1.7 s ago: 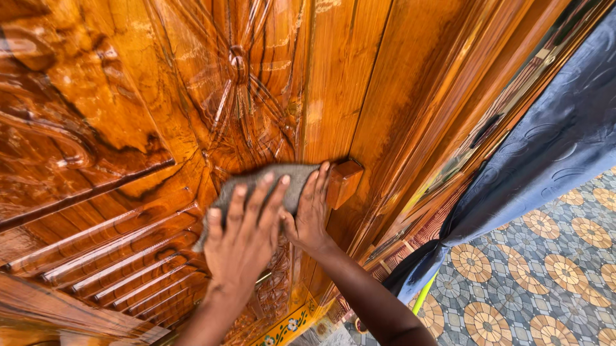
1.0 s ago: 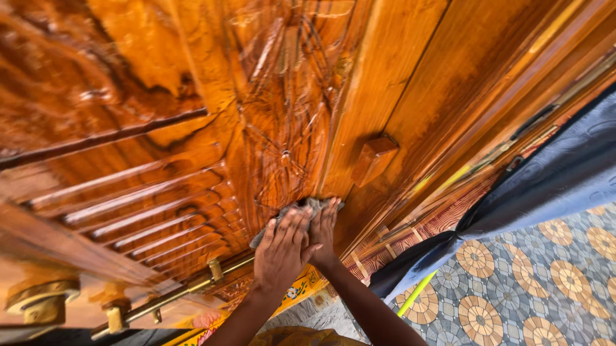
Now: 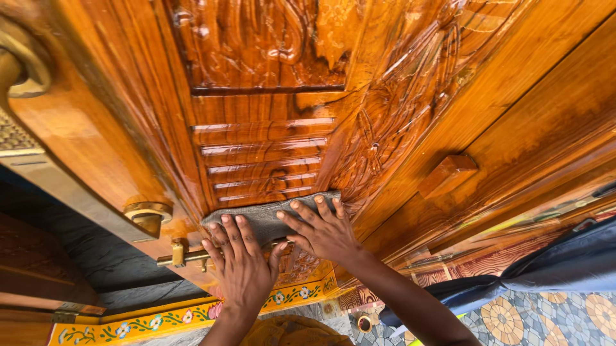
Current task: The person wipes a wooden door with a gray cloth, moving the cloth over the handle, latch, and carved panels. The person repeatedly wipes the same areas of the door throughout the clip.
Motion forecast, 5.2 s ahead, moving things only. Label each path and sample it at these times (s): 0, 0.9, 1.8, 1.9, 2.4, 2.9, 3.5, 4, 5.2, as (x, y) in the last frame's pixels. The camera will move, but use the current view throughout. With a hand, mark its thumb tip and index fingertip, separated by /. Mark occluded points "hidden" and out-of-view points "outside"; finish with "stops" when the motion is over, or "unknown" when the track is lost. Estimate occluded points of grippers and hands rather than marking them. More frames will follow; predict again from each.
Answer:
gray cloth: (271, 217) (242, 219) (77, 193) (76, 180) (151, 245) (228, 217) (221, 191) (213, 141) (373, 169)
carved wooden door with brass handle: (265, 149) (265, 149) (265, 149) (265, 149) (265, 149) (265, 149) (265, 149) (279, 148) (287, 141)
left hand: (281, 241)/(236, 217) (251, 232)/(203, 216) (113, 217)/(77, 160) (110, 207)/(53, 153) (174, 245)/(124, 231) (261, 230)/(234, 206) (246, 196)/(198, 182) (222, 159)/(121, 143) (378, 180)/(389, 157)
right hand: (287, 237)/(280, 213) (256, 233)/(244, 212) (231, 255)/(220, 245) (231, 254)/(221, 244) (247, 249)/(237, 240) (271, 254)/(262, 241) (273, 252)/(261, 232) (250, 184)/(237, 149) (379, 192)/(407, 167)

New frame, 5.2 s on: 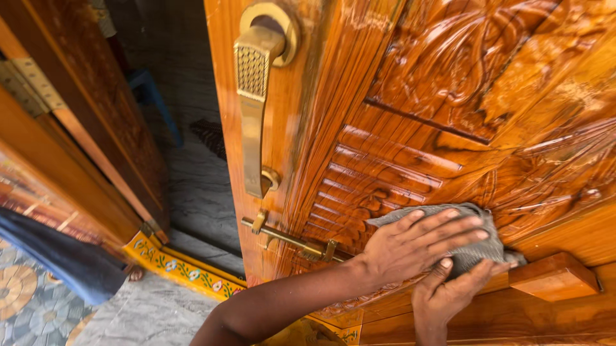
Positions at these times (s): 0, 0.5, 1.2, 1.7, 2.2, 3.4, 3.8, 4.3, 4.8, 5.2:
gray cloth: (452, 235) (370, 181) (340, 218) (380, 159) (353, 233) (333, 223) (365, 194) (337, 131) (384, 169) (490, 212)
left hand: (451, 249)/(476, 232) (366, 205)/(339, 155) (333, 232)/(311, 194) (374, 188)/(357, 134) (339, 245)/(328, 213) (325, 234)/(302, 201) (349, 212)/(338, 170) (326, 151)/(270, 104) (372, 189)/(349, 141) (475, 226)/(517, 199)
right hand: (447, 260)/(490, 253) (365, 216)/(384, 191) (341, 245)/(358, 222) (378, 194)/(405, 164) (345, 248)/(367, 229) (338, 241)/(335, 221) (358, 219)/(375, 194) (334, 157)/(337, 121) (377, 197)/(398, 167) (467, 231)/(540, 233)

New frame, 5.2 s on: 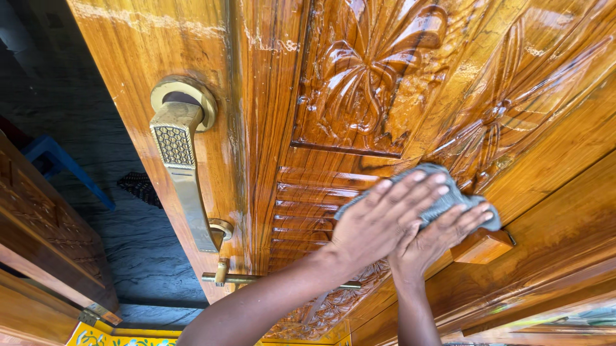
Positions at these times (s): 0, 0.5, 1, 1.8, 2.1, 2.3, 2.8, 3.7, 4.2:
gray cloth: (424, 200) (385, 195) (292, 197) (320, 201) (323, 177) (312, 226) (244, 268) (169, 205) (192, 234)
carved wooden door with brass handle: (322, 192) (322, 192) (321, 193) (330, 192) (330, 189) (338, 194) (350, 204) (300, 202) (320, 202)
left hand: (416, 215)/(438, 186) (370, 219)/(356, 179) (292, 215)/(236, 187) (311, 224)/(276, 189) (301, 203)/(291, 168) (290, 249)/(292, 220) (231, 290)/(218, 261) (182, 231)/(189, 174) (203, 251)/(187, 214)
right hand: (412, 220)/(463, 206) (374, 220)/(405, 196) (302, 220)/(304, 193) (323, 226)/(333, 200) (317, 206)/(333, 177) (308, 239)/(316, 217) (247, 290)/(251, 261) (227, 275)/(218, 261) (221, 285)/(219, 269)

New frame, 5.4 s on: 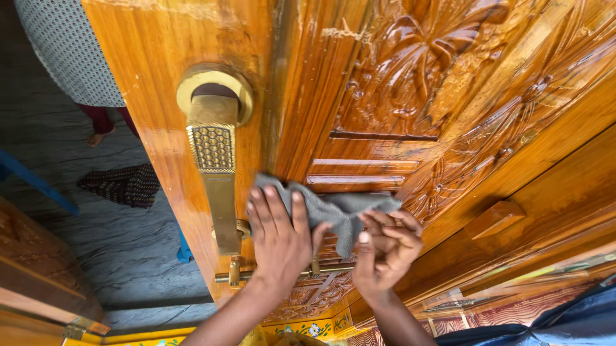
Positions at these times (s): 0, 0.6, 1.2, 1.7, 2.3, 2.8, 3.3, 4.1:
gray cloth: (327, 210) (313, 185) (370, 233) (477, 191) (414, 246) (412, 233) (438, 249) (531, 254)
carved wooden door with brass handle: (356, 181) (340, 175) stops
left hand: (329, 223)/(293, 190) (321, 205)/(283, 170) (367, 244)/(369, 220) (466, 215)/(529, 168) (409, 252)/(447, 241) (403, 253)/(431, 232) (440, 269)/(443, 243) (516, 268)/(531, 245)
right hand: (364, 229)/(381, 221) (328, 206)/(343, 181) (375, 250)/(391, 243) (456, 260)/(478, 247) (414, 269)/(437, 250) (425, 257)/(442, 236) (476, 268)/(486, 260) (524, 278)/(560, 260)

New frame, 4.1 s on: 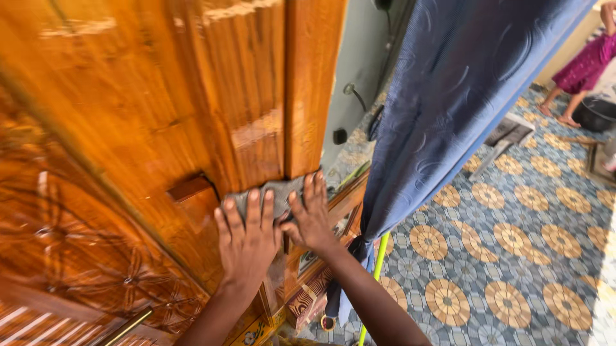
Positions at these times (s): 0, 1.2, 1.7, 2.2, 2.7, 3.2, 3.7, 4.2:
gray cloth: (274, 200) (244, 77) (267, 198) (268, 247) (241, 239) (125, 249) (16, 229) outside
left hand: (278, 217)/(268, 192) (265, 117)/(208, 62) (280, 212)/(254, 198) (268, 261)/(246, 242) (225, 267)/(217, 241) (98, 292)/(83, 276) (68, 275)/outside outside
right hand: (281, 226)/(291, 193) (280, 128)/(287, 79) (287, 211)/(292, 191) (273, 257)/(276, 239) (232, 255)/(236, 229) (146, 257)/(149, 223) (47, 239)/(37, 202) outside

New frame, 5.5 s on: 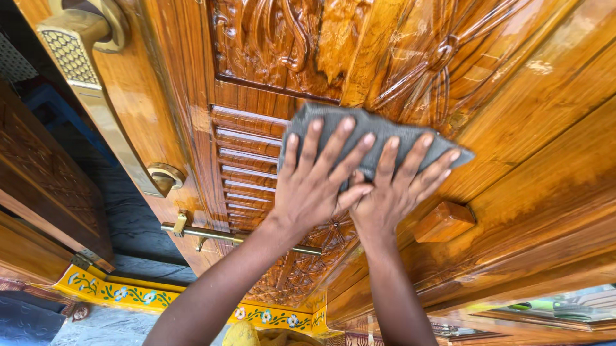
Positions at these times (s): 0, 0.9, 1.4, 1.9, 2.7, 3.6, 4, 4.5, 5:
gray cloth: (371, 144) (343, 242) (271, 220) (179, 200) (315, 181) (323, 136) (402, 164) (365, 162) (204, 113)
left hand: (372, 187)/(369, 137) (356, 282)/(353, 239) (284, 250)/(242, 212) (192, 218)/(149, 193) (329, 220)/(293, 162) (345, 190)/(315, 113) (419, 247)/(449, 167) (380, 212)/(403, 159) (201, 129)/(152, 80)
right hand: (359, 169)/(394, 139) (339, 254)/(369, 241) (270, 244)/(278, 217) (202, 217)/(181, 198) (301, 201)/(331, 182) (311, 167)/(341, 138) (329, 200)/(383, 181) (318, 198)/(377, 184) (220, 162)/(220, 123)

